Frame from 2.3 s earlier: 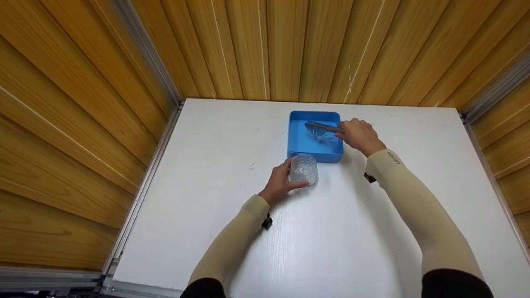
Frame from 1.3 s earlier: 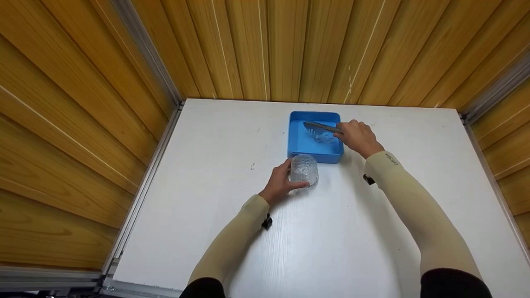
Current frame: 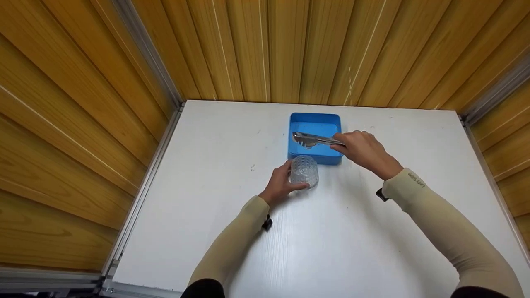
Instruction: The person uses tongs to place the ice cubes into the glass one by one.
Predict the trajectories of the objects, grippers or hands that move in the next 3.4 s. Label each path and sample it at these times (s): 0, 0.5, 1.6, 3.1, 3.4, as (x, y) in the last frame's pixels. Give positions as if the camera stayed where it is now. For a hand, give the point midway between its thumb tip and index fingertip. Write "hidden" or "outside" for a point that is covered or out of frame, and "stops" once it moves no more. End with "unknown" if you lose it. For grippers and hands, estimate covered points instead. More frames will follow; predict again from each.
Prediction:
metal tongs: (321, 140) (319, 153) (320, 153) (330, 133) (332, 133)
clear ice cube: (304, 145) (301, 159) hidden hidden hidden
right hand: (336, 150) (334, 162) (334, 164) (342, 140) (346, 141)

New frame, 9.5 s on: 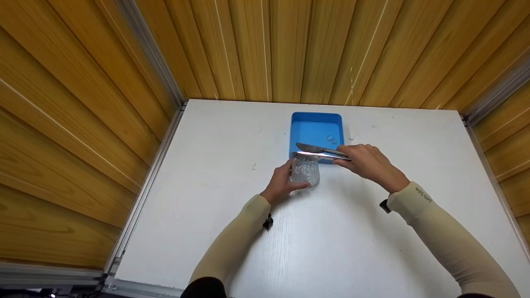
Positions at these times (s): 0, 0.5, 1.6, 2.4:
metal tongs: (325, 153) (328, 142) (333, 128) (340, 130)
right hand: (340, 163) (341, 151) (346, 136) (351, 139)

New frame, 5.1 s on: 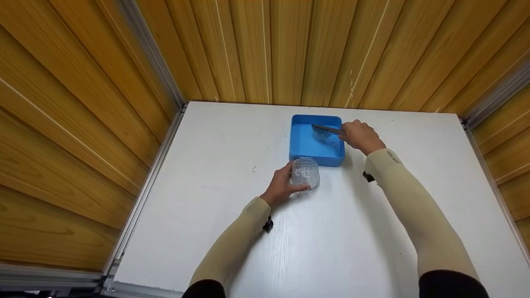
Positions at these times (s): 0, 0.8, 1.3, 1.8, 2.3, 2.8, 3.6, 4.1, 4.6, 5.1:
metal tongs: (335, 131) (331, 131) (328, 140) (326, 153) (325, 158) (324, 157) (325, 158) (325, 158) (324, 147) (328, 132)
clear ice cube: (323, 136) (315, 135) (310, 144) (307, 157) (305, 162) hidden hidden hidden hidden hidden
right hand: (345, 138) (342, 142) (340, 151) (338, 163) (339, 170) (338, 168) (337, 168) (337, 168) (337, 157) (340, 142)

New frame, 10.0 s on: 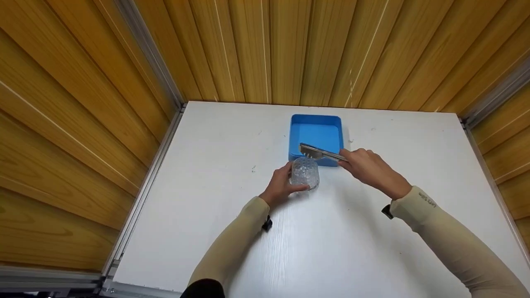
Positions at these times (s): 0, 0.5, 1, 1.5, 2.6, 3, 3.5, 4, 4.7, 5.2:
metal tongs: (329, 155) (327, 162) (326, 162) (327, 163) (352, 149) (374, 145) (397, 145) (404, 149) stops
right hand: (344, 166) (342, 174) (341, 175) (340, 174) (363, 161) (384, 157) (404, 156) (411, 161) stops

